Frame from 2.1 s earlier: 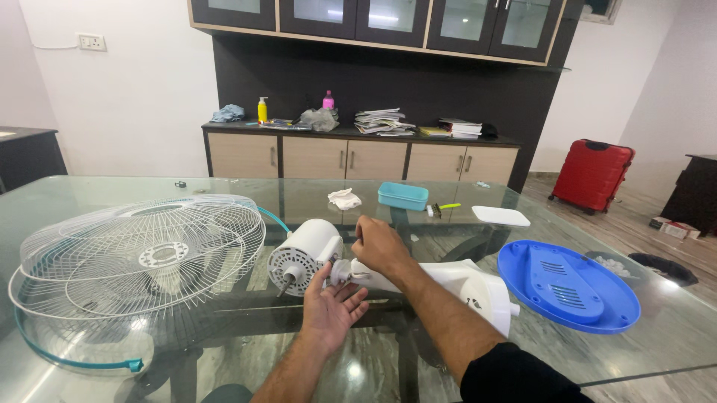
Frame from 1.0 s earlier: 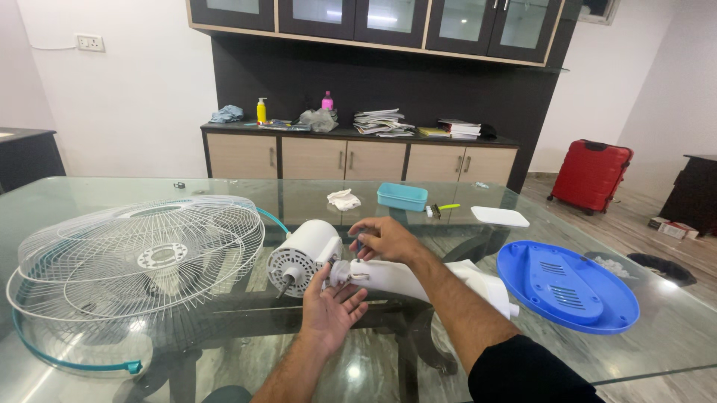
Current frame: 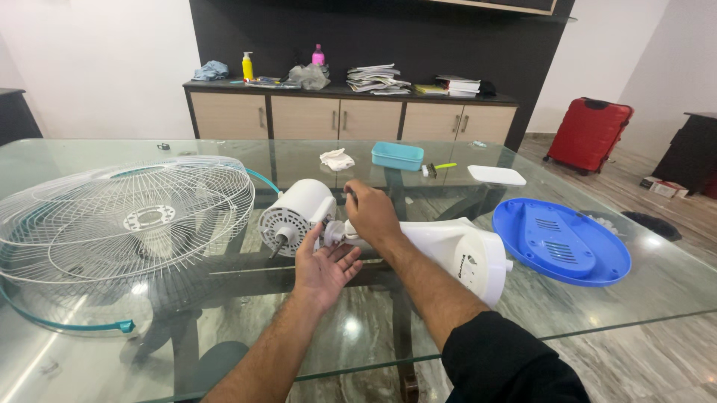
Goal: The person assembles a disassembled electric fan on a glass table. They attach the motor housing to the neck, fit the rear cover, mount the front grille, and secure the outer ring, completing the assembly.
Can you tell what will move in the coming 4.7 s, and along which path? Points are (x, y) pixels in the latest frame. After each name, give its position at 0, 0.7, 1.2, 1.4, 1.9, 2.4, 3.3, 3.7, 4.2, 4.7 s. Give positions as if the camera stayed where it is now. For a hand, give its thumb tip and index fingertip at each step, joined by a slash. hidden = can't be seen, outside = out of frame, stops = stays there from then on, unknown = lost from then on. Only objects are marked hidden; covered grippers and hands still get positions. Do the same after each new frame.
right hand: (348, 195)/(347, 188) (360, 195)/(350, 197) (359, 196)/(349, 195) (358, 195)/(349, 195) (361, 197)/(351, 196) (359, 196)/(351, 196) (355, 207)/(354, 202) (352, 203)/(352, 202) stops

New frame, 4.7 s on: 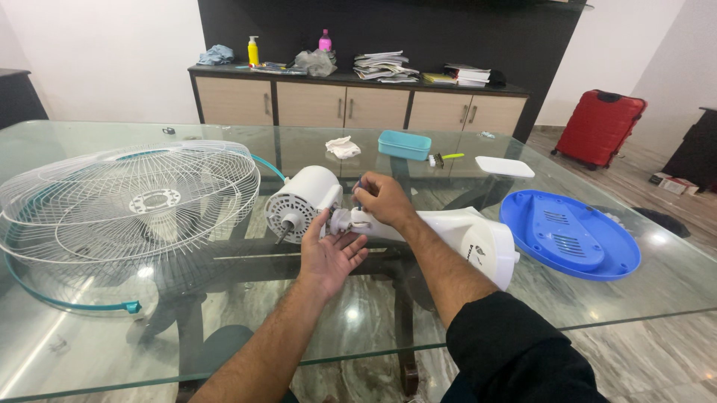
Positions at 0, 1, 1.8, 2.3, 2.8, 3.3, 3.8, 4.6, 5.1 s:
right hand: (355, 190)/(357, 193) (360, 186)/(350, 177) (366, 186)/(355, 179) (363, 186)/(353, 178) (365, 187)/(364, 181) (360, 187)/(355, 177) stops

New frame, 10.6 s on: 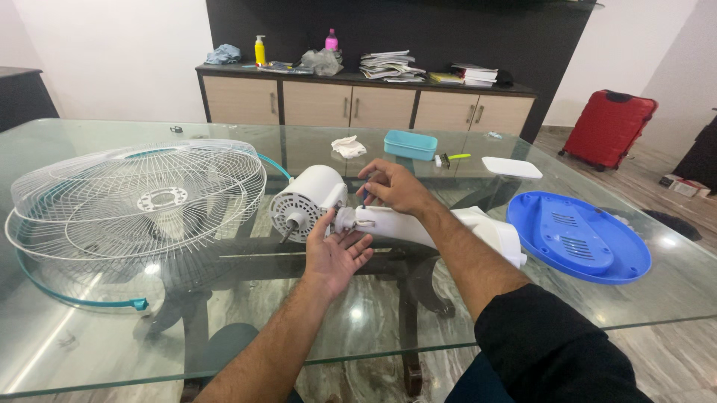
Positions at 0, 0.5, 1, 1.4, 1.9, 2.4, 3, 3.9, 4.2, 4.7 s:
right hand: (367, 187)/(361, 179) (369, 187)/(369, 182) (358, 187)/(362, 177) (368, 189)/(364, 184) (368, 188)/(367, 185) (368, 190)/(365, 187) (368, 190)/(360, 189) (372, 193)/(364, 191) stops

